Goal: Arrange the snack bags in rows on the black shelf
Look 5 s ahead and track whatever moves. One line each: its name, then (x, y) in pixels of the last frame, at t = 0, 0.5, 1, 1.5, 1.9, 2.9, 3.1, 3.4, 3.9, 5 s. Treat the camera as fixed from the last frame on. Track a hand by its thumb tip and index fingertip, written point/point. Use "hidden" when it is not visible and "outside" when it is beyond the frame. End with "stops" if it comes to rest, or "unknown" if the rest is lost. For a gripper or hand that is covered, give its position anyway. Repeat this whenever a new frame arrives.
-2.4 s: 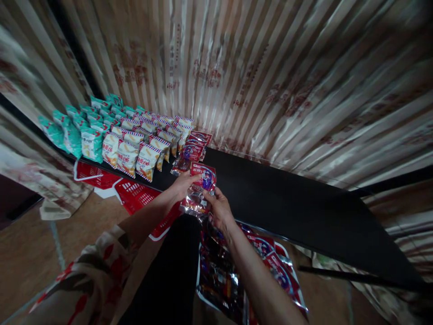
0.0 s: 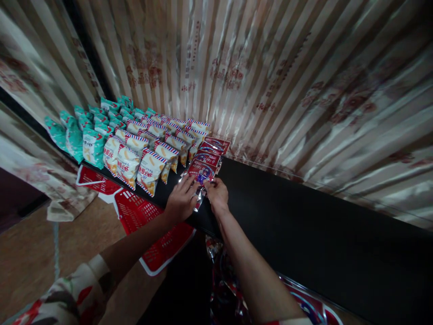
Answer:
red and silver snack pouch: (198, 183) (200, 180) (199, 176) (201, 174) (202, 172) (195, 177) stops
left hand: (196, 195)/(200, 183) (199, 199)/(199, 182) (192, 191)/(197, 177) (195, 189)/(200, 175) (196, 188)/(200, 173) (207, 220)/(221, 213) (246, 289)/(267, 288) outside outside/(244, 300) (230, 287)/(229, 290)
right hand: (205, 180)/(207, 181) (206, 180)/(208, 182) (208, 175)/(210, 176) (211, 172)/(213, 173) (212, 170)/(215, 170) (244, 221)/(240, 212) (276, 260)/(271, 246) outside outside outside

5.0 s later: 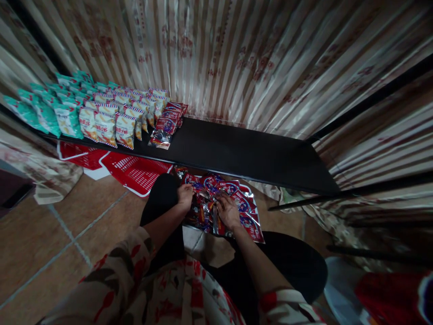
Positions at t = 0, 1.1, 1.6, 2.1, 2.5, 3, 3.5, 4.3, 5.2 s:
red and silver snack pouch: hidden (203, 185) (200, 178) (170, 158) (162, 151) (162, 142) (165, 136) (165, 133) (165, 128)
left hand: (194, 185)/(193, 186) (193, 169)/(197, 168) (188, 172)/(182, 163) (161, 161)/(161, 150) (154, 151)/(152, 141) (152, 141)/(155, 136) (162, 140)/(159, 131) (166, 144)/(164, 133) (167, 141)/(165, 129)
right hand: (218, 202)/(216, 199) (219, 181)/(211, 180) (203, 179)/(206, 175) (173, 154)/(178, 160) (165, 146)/(168, 149) (165, 140)/(167, 143) (167, 137)/(169, 139) (171, 134)/(172, 133) (171, 119)/(177, 120)

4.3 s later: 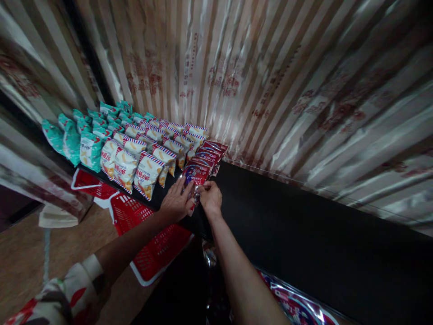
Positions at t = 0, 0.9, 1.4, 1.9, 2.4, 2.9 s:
red and silver snack pouch: (194, 184) (195, 176) stops
right hand: (202, 187)/(202, 186) (205, 166)/(212, 167) (206, 169)/(210, 169) (207, 170)/(209, 173) (207, 170)/(209, 174) (209, 170)/(212, 171)

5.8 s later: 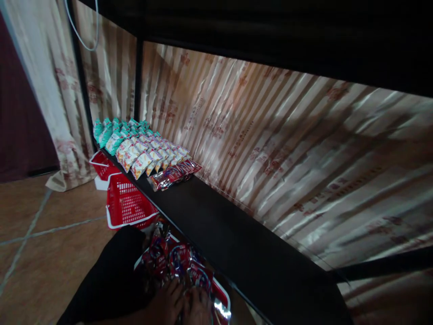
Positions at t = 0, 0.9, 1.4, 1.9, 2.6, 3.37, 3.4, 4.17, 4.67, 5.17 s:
red and silver snack pouch: hidden hidden (189, 284) (175, 281) (172, 271) (168, 227) (168, 225) (151, 198) (146, 187) (124, 184)
left hand: (180, 318)/(186, 297) (177, 323)/(187, 291) (174, 309)/(186, 281) (169, 287)/(178, 261) (161, 272)/(161, 268) (162, 228)/(160, 229) (161, 226)/(159, 227) (142, 196)/(145, 195) (134, 190)/(138, 190) (120, 181)/(121, 180)
right hand: (191, 298)/(188, 291) (195, 288)/(199, 275) (195, 283)/(209, 266) (188, 270)/(188, 265) (188, 253)/(192, 250) (163, 240)/(169, 239) (163, 238)/(169, 237) (150, 203)/(155, 206) (136, 189)/(140, 196) (133, 191)/(133, 195)

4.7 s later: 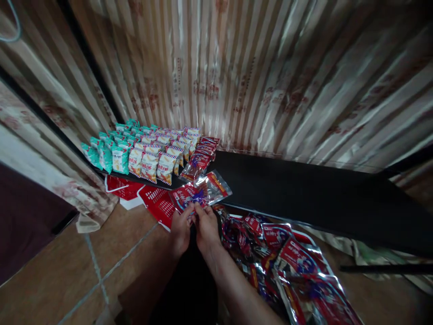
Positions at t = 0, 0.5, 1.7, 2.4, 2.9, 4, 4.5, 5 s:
red and silver snack pouch: (202, 193) (179, 202) (197, 197) (198, 190) (196, 186) (195, 172) stops
left hand: (195, 204)/(194, 201) (172, 203)/(170, 200) (187, 196)/(185, 192) (190, 194)/(187, 190) (187, 188)/(185, 184) (193, 177)/(191, 169) (199, 174)/(195, 165) (201, 176)/(198, 166)
right hand: (195, 202)/(200, 205) (197, 207)/(197, 210) (203, 196)/(203, 194) (203, 188)/(204, 188) (201, 188)/(201, 189) (208, 179)/(206, 171) stops

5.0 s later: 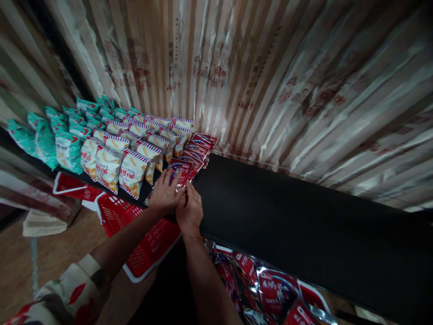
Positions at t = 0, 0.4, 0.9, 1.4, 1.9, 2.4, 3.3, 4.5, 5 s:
red and silver snack pouch: hidden hidden hidden outside outside outside outside outside (258, 301)
left hand: (182, 188)/(180, 172) (184, 188)/(182, 171) (188, 201)/(192, 188) outside outside outside outside outside unknown
right hand: (186, 194)/(186, 181) (202, 205)/(196, 193) (281, 289)/(267, 271) outside outside outside outside outside (244, 290)/(242, 273)

